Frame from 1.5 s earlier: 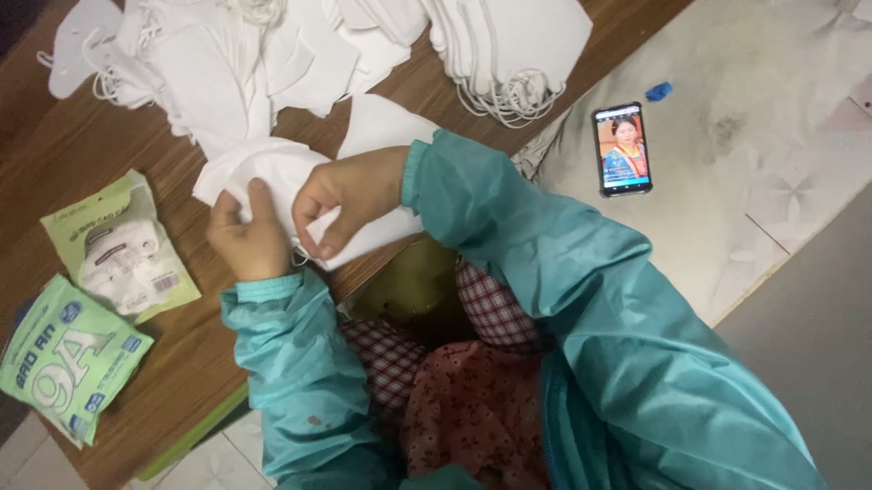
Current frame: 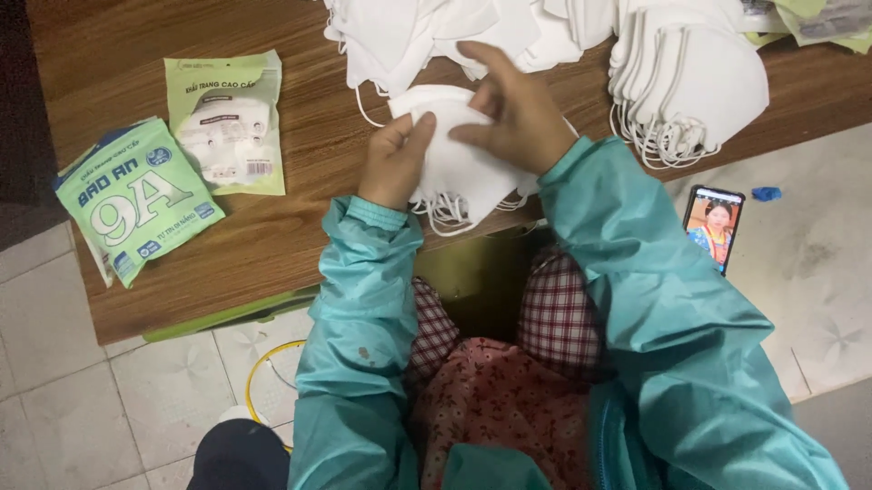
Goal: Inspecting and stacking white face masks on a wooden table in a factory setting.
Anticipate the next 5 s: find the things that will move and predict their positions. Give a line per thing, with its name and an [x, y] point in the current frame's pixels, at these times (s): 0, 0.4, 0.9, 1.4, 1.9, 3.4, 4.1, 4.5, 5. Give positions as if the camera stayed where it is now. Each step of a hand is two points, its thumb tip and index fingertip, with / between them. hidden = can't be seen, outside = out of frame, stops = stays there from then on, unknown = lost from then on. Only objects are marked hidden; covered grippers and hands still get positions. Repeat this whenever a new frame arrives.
stack of white face masks: [452, 152] [451, 145] [428, 126] [423, 128] [425, 130] [445, 121] [428, 122] [441, 123] [443, 122]
white folded face mask: hidden hidden [526, 127] [512, 128] [532, 77] [533, 105] [474, 122] [469, 134] [454, 125]
left hand: [430, 117]/[444, 119] [442, 131]/[434, 95] [403, 116]/[405, 97] [400, 119]/[400, 104] [402, 121]/[401, 103] [412, 102]/[414, 95] [413, 102]/[414, 92] [428, 109]/[429, 97] [410, 102]/[411, 92]
right hand: [450, 137]/[459, 49] [457, 119]/[466, 65] [532, 126]/[544, 84] [543, 114]/[542, 87] [530, 80]/[537, 51] [548, 108]/[563, 70] [503, 86]/[505, 87] [486, 100]/[488, 102] [508, 77]/[512, 80]

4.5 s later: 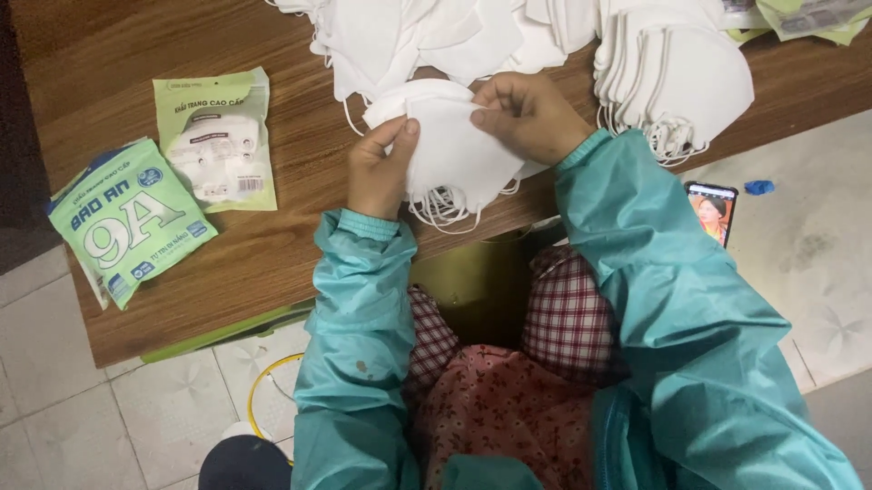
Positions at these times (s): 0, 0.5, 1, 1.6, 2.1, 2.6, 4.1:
stack of white face masks: [429, 139] [431, 137] [421, 132] [411, 129] [429, 140] [446, 144] [454, 153]
white folded face mask: [456, 150] [441, 141] [430, 135] [421, 129] hidden hidden hidden
white folded face mask: [531, 165] [531, 165] [523, 135] [496, 145] [471, 162] [486, 155] hidden
left hand: [416, 126]/[417, 113] [398, 120]/[399, 109] [385, 114]/[387, 109] [396, 119]/[395, 111] [433, 128]/[436, 124] [435, 136]/[432, 125] [420, 142]/[412, 129]
right hand: [472, 114]/[474, 116] [493, 91]/[498, 93] [520, 131]/[543, 86] [502, 135]/[495, 119] [456, 159]/[455, 140] [496, 111]/[498, 99] [470, 116]/[481, 114]

